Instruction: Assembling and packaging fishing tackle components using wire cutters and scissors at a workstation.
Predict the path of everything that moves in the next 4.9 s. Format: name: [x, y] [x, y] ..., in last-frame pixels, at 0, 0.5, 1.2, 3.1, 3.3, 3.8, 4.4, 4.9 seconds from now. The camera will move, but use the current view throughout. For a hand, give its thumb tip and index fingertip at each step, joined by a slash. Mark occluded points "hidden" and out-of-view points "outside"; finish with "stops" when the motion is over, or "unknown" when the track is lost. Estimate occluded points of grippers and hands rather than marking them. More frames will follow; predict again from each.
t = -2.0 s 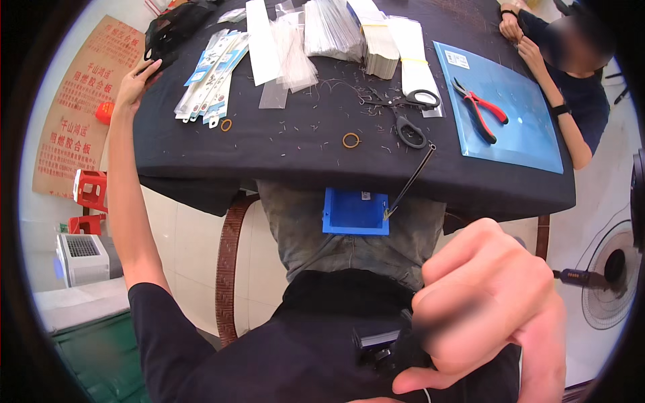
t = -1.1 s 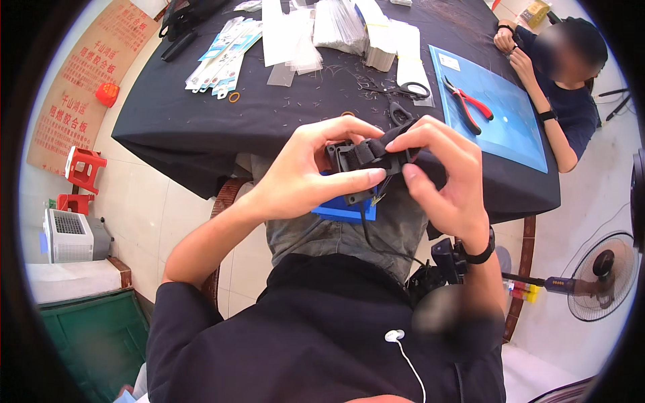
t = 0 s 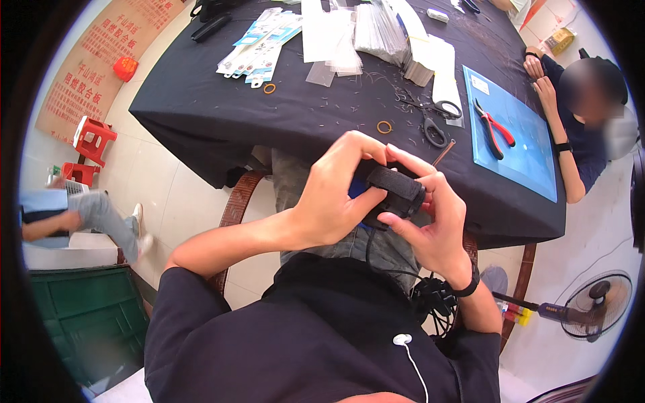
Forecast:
left hand: [381, 183]/[379, 157] [379, 205]/[394, 181] [401, 166]/[421, 99] outside/[369, 20] outside/[355, 16] [420, 32]/[405, 50] [406, 26]/[411, 65] [358, 39]/[346, 45]
right hand: [378, 215]/[406, 183] [385, 201]/[411, 180] [386, 189]/[410, 173] [338, 171]/[395, 135] [322, 181]/[359, 139] [324, 195]/[345, 169] [336, 202]/[347, 164] [506, 91]/[505, 93]

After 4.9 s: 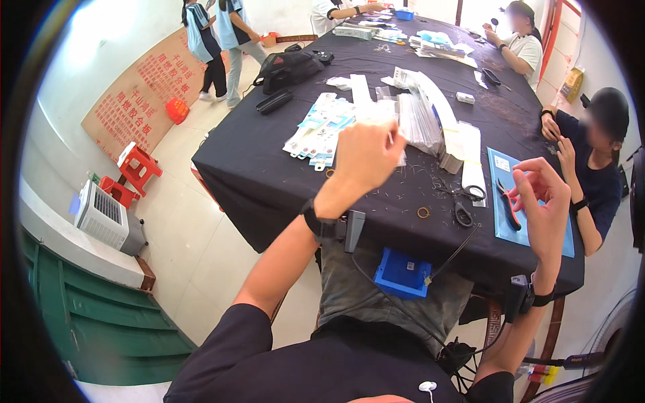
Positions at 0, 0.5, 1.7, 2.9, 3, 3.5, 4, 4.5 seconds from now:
thin fishing line with hook: hidden hidden hidden [457, 164] [462, 161] [472, 157] [470, 159] [466, 162]
left hand: [403, 134]/[393, 139] [390, 118]/[396, 133] [423, 176]/[427, 166] [446, 159]/[446, 158] [450, 160]/[449, 159] [469, 154]/[465, 159] [470, 156]/[470, 161] [465, 158]/[464, 167]
right hand: [515, 172]/[516, 173] [507, 160]/[503, 163] [480, 195]/[483, 179] [471, 167]/[463, 169] [475, 166]/[469, 163] [487, 163]/[483, 150] [476, 167]/[474, 158] [479, 166]/[473, 162]

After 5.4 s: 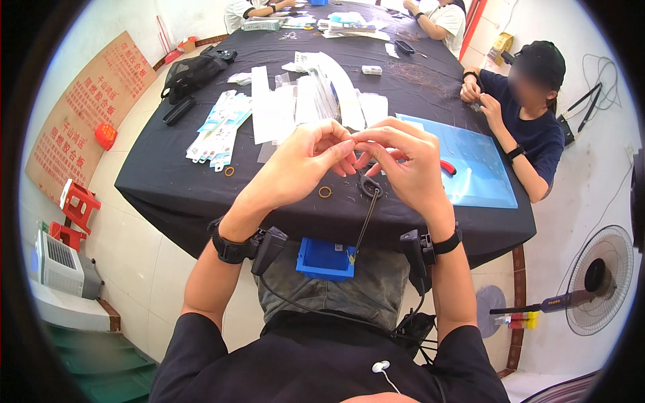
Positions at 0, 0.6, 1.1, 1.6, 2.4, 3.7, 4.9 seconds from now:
thin fishing line with hook: [355, 142] [356, 143] [358, 131] [352, 120] [362, 139] [372, 138] [369, 182]
left hand: [354, 144]/[353, 152] [353, 144]/[353, 150] [350, 128]/[353, 134] [346, 118]/[356, 125] [353, 147]/[353, 148] [365, 142]/[369, 140] [361, 183]/[363, 178]
right hand: [365, 143]/[357, 136] [363, 145]/[359, 142] [367, 139]/[363, 131] [364, 140]/[352, 110] [368, 139]/[368, 134] [380, 134]/[378, 132] [385, 199]/[376, 174]

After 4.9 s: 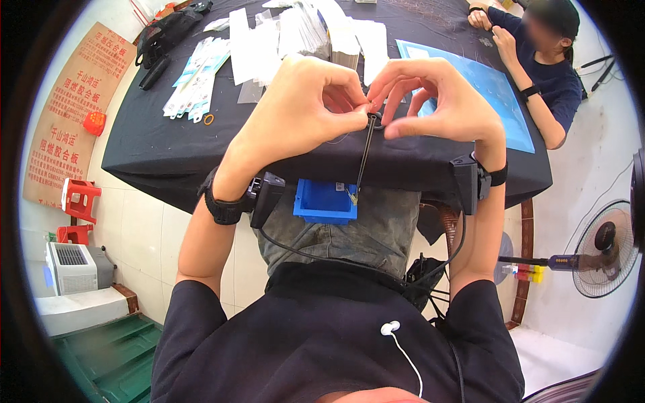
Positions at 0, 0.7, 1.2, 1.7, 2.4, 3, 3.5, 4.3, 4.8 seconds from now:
thin fishing line with hook: [369, 111] [374, 120] [375, 117] [377, 117] [383, 119] [384, 123] [382, 125] [384, 137] [379, 129]
left hand: [359, 113]/[361, 108] [364, 121]/[364, 118] [369, 117]/[369, 114] [366, 118]/[367, 118] [372, 122]/[375, 118] [373, 125]/[377, 122] [370, 133]/[369, 129] [371, 145]/[370, 142] [366, 134]/[365, 133]
right hand: [389, 130]/[376, 101] [379, 127]/[375, 103] [380, 125]/[379, 101] [380, 117]/[375, 101] [386, 115]/[386, 109] [393, 119]/[392, 119] [389, 125]/[385, 114] [397, 78]/[391, 74] [395, 75]/[382, 51]

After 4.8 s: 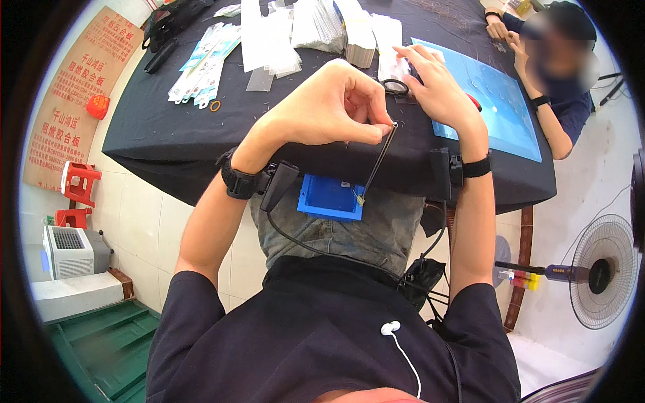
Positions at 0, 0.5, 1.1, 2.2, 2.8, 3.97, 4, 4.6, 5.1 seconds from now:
bundle of clear plastic sleeves: [390, 52] [390, 52] [390, 52] [390, 52] [390, 52] [425, 35] [425, 35] [453, 36] [433, 30]
thin fishing line with hook: [392, 127] [391, 131] [385, 116] [384, 129] [385, 129] [387, 131] [387, 131] [387, 129] hidden
left hand: [377, 132]/[377, 131] [382, 135]/[381, 132] [378, 120]/[378, 117] [380, 135]/[375, 133] [381, 136]/[378, 132] [383, 136]/[378, 134] [384, 136]/[378, 134] [382, 134]/[379, 131] [367, 98]/[380, 85]
right hand: [408, 73]/[397, 47] [411, 72]/[405, 54] [381, 378]/[384, 347] outside [553, 99]/[550, 65] [421, 34]/[419, 36] [427, 31]/[422, 32] [476, 36]/[461, 38] [465, 34]/[437, 35]

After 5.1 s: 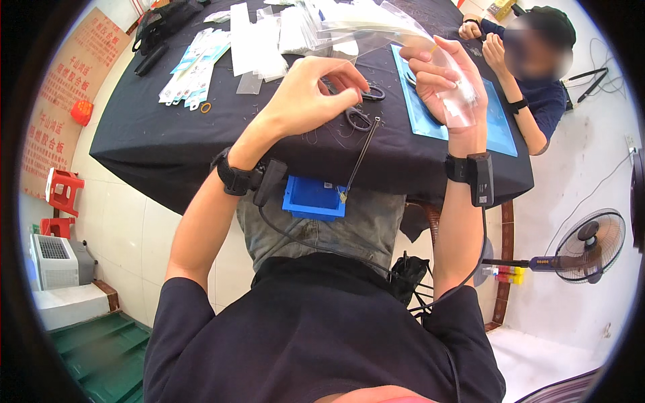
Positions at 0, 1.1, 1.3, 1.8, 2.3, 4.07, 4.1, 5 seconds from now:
bundle of clear plastic sleeves: [413, 36] [373, 36] [387, 46] [386, 69] [381, 82] stops
single clear plastic sleeve: hidden hidden hidden [338, 35] [358, 43] [462, 88] [462, 90] [417, 82]
thin fishing line with hook: hidden [339, 132] [339, 132] [339, 132] [339, 132] [376, 137] [375, 137] [365, 148]
left hand: [352, 98]/[364, 87] [324, 24]/[333, 25] [353, 35]/[357, 34] [298, 17]/[304, 12] [320, 29]/[325, 28] [371, 135]/[378, 124] [370, 135]/[376, 125] [359, 149]/[354, 143]
right hand: [443, 39]/[417, 40] [395, 57]/[370, 41] [395, 40]/[385, 43] [398, 56]/[409, 66] [392, 62]/[393, 53] [403, 87]/[400, 68] [404, 88]/[399, 68] [391, 94]/[392, 82]

